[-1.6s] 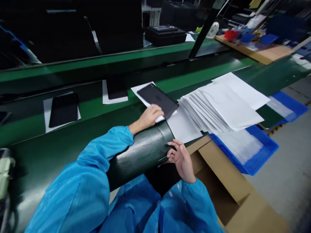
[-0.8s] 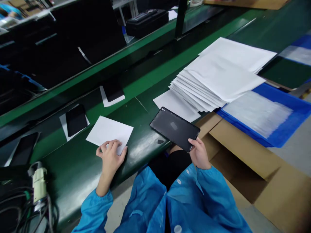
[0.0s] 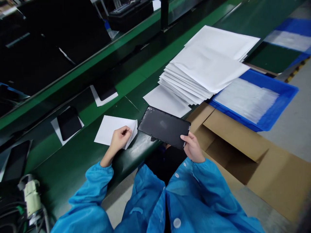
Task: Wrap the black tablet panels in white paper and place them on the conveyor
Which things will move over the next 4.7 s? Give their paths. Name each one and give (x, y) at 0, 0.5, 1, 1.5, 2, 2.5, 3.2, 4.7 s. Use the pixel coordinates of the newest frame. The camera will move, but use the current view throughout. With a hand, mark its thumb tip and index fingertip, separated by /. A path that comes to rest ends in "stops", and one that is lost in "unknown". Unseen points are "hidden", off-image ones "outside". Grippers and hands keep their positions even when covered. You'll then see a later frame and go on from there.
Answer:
black tablet panel: (164, 127) (164, 129) (156, 145) hidden hidden hidden hidden hidden
white paper sleeve: (115, 132) (115, 132) (116, 135) (134, 145) (169, 112) (163, 105) stops
black tablet panel: (104, 87) (104, 87) (104, 87) (104, 87) (104, 87) (117, 82) (124, 99) (161, 128)
white paper sleeve: (102, 95) (102, 95) (102, 95) (102, 95) (102, 95) (121, 89) (133, 106) (116, 129)
left hand: (131, 131)/(129, 135) (132, 132)/(132, 136) (138, 134)/(136, 141) (155, 153)/(154, 158) (108, 101)/(107, 91) (117, 93)/(119, 91) (130, 112)/(133, 113) (126, 149)/(125, 142)
right hand: (179, 135)/(178, 130) (175, 139)/(177, 134) (162, 153)/(164, 151) (153, 154)/(157, 158) (181, 122)/(183, 124) (177, 121)/(180, 122) (164, 127)/(164, 126) (181, 128)/(174, 127)

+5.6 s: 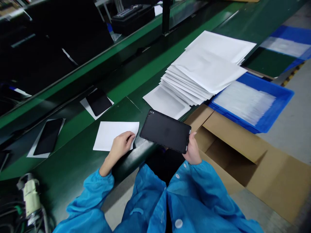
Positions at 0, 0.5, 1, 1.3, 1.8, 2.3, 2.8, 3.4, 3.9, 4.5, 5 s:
black tablet panel: (165, 131) (162, 132) (159, 135) (151, 144) (146, 154) hidden hidden hidden hidden hidden hidden
white paper sleeve: (116, 136) (116, 134) (113, 135) (114, 130) (131, 136) (149, 137) (171, 108) (168, 104) stops
black tablet panel: (99, 102) (99, 102) (99, 102) (99, 102) (99, 102) (99, 102) (99, 102) (79, 94) (143, 124) (149, 132) (148, 135)
white paper sleeve: (94, 106) (94, 106) (94, 106) (94, 106) (94, 106) (94, 106) (94, 106) (79, 100) (140, 129) (141, 138) (111, 135)
left hand: (133, 135)/(134, 138) (131, 138)/(130, 142) (130, 136)/(130, 140) (130, 136)/(130, 141) (144, 148)/(143, 154) (122, 127)/(124, 126) (109, 105)/(110, 101) (109, 99)/(110, 100) (144, 146)/(144, 139) (126, 129)/(131, 131) (119, 123)/(119, 128)
right hand: (192, 131)/(179, 128) (189, 131)/(176, 129) (179, 138)/(173, 135) (168, 145)/(166, 143) (150, 159)/(151, 156) (161, 147)/(160, 147) (179, 121)/(184, 126) (167, 135)/(168, 135) (160, 135)/(161, 133) (167, 138)/(166, 132) (167, 138)/(165, 131)

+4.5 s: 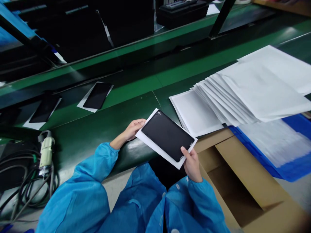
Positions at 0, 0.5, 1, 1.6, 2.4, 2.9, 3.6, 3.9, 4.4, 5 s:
black tablet panel: (168, 135) (165, 137) (168, 140) (175, 139) (177, 141) (167, 146) hidden hidden hidden hidden
white paper sleeve: (164, 139) (150, 128) (118, 107) (131, 125) (129, 126) (126, 128) (140, 144) (143, 143) (172, 140) (195, 110)
black tablet panel: (97, 95) (97, 95) (97, 95) (97, 95) (97, 95) (97, 95) (97, 95) (97, 95) (97, 95) (118, 87)
white paper sleeve: (93, 99) (93, 99) (93, 99) (93, 99) (93, 99) (93, 99) (93, 99) (93, 99) (93, 99) (114, 88)
left hand: (146, 123)/(148, 126) (141, 115)/(137, 119) (110, 117)/(104, 121) (144, 133)/(142, 136) (142, 137)/(142, 139) (143, 134)/(141, 136) (155, 170)/(153, 171) (157, 164)/(155, 166) (121, 105)/(120, 104) (114, 92)/(112, 92)
right hand: (182, 146)/(180, 140) (182, 146)/(180, 138) (186, 149)/(183, 139) (191, 149)/(188, 140) (191, 150)/(192, 141) (176, 159)/(179, 148) (157, 163)/(157, 165) (162, 157)/(161, 155) (189, 150)/(188, 148) (190, 147)/(193, 146)

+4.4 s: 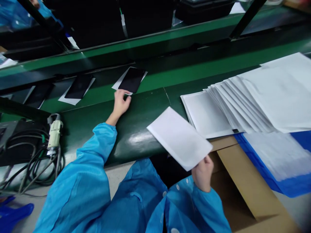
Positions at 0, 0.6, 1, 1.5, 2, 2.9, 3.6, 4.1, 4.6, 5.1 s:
white paper sleeve: (180, 138) (211, 111) stops
black tablet panel: (132, 80) (133, 79) (131, 76) (181, 121) (203, 137) (214, 138) (211, 136) (206, 137) (199, 139) (186, 138)
white paper sleeve: (127, 82) (129, 80) (127, 76) (172, 110) (171, 118) (138, 130) (147, 131) (149, 118) (154, 112) (148, 111)
left hand: (130, 97)/(130, 97) (124, 84)/(122, 84) (125, 79)/(122, 80) (159, 115)/(154, 118) (147, 113)/(143, 114) (152, 153)/(149, 143) (149, 151)/(151, 151) (150, 133)/(147, 136) (161, 122)/(151, 122) (157, 123)/(153, 123)
right hand: (195, 151)/(193, 149) (197, 148)/(200, 148) (167, 148)/(167, 150) (175, 149)/(175, 140) (183, 152)/(180, 146) (213, 160)/(216, 153) (217, 156)/(217, 146) (216, 156)/(210, 147) (214, 156)/(205, 146) (203, 153)/(199, 147)

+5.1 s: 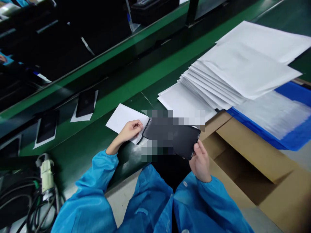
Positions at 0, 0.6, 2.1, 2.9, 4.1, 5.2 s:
white paper sleeve: (127, 122) (125, 125) (183, 112) (184, 103) stops
black tablet panel: (86, 103) (86, 103) (86, 103) (100, 104) (172, 131) (197, 125)
white paper sleeve: (83, 109) (83, 109) (83, 109) (99, 107) (115, 116) (128, 114)
left hand: (144, 129)/(141, 129) (142, 128)/(142, 131) (97, 113)/(97, 107) (103, 109)/(107, 110) (89, 134)/(95, 131) (139, 129)/(141, 125)
right hand: (194, 143)/(191, 137) (184, 153)/(187, 143) (200, 126)/(208, 135) (161, 148)/(159, 145) (190, 136)/(184, 134) (197, 141)/(196, 140)

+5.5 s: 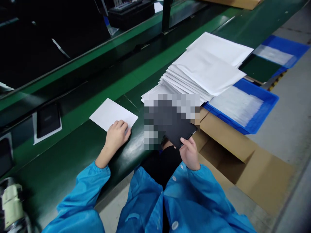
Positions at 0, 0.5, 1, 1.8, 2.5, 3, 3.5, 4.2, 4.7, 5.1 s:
black tablet panel: (173, 124) (170, 128) (158, 132) (155, 138) (154, 149) hidden hidden hidden hidden hidden
white paper sleeve: (113, 117) (112, 124) (111, 129) (109, 131) (127, 138) (134, 150) (138, 149) (140, 144) (157, 124) (173, 109)
black tablet panel: (48, 119) (48, 119) (48, 119) (48, 119) (48, 119) (48, 119) (48, 119) (48, 119) (48, 119) (82, 102)
white paper sleeve: (46, 124) (46, 124) (46, 124) (46, 124) (46, 124) (46, 124) (46, 124) (46, 124) (46, 124) (81, 108)
left hand: (129, 128)/(127, 131) (129, 129)/(130, 131) (129, 130)/(130, 130) (131, 133)/(132, 134) (144, 150)/(142, 150) (151, 166)/(147, 166) (146, 141)/(147, 144) (89, 122)/(90, 113) (79, 118)/(78, 117) (78, 113)/(84, 114)
right hand: (180, 137)/(180, 134) (181, 140)/(179, 137) (168, 143)/(167, 140) (163, 149)/(161, 142) (155, 155)/(153, 152) (152, 154)/(159, 148) (162, 139)/(160, 136) (155, 151)/(159, 160) (176, 136)/(174, 137) (183, 125)/(182, 128)

